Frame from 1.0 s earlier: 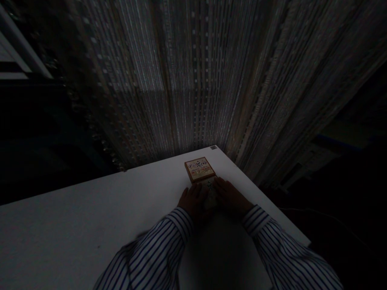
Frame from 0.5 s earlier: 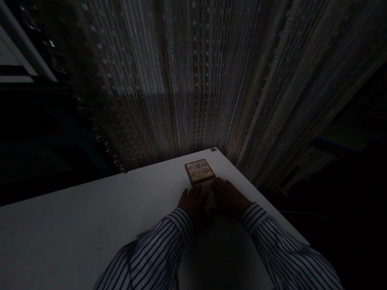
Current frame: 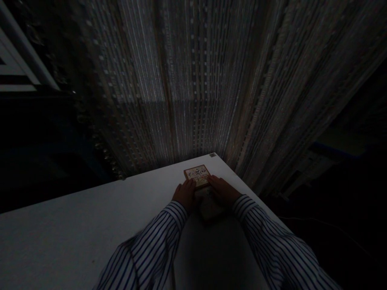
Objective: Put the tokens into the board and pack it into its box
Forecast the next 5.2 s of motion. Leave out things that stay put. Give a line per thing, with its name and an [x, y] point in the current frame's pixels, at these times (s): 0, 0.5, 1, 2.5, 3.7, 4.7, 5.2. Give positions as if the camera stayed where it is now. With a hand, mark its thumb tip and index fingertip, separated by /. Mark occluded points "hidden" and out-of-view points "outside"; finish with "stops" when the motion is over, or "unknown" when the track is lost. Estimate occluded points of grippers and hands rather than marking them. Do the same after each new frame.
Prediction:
left hand: [200, 198]/[196, 182] [198, 195]/[196, 183] [194, 175]/[191, 168] [197, 180]/[195, 171] [197, 180]/[195, 171] [202, 192]/[200, 181] [202, 210]/[204, 191]
right hand: [211, 190]/[206, 179] [211, 188]/[206, 180] [201, 174]/[198, 166] [201, 175]/[197, 168] [213, 190]/[209, 179] [217, 197]/[211, 187] [219, 200]/[213, 187]

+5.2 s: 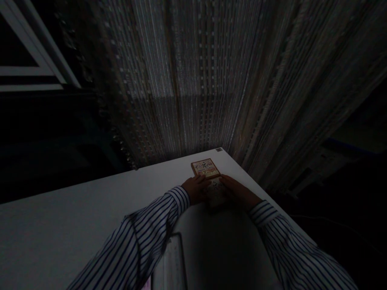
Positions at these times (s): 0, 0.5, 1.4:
left hand: [208, 199]/[210, 182] [214, 211]/[215, 191] [217, 210]/[215, 193]
right hand: [224, 190]/[219, 178] [226, 203]/[220, 188] [227, 207]/[221, 190]

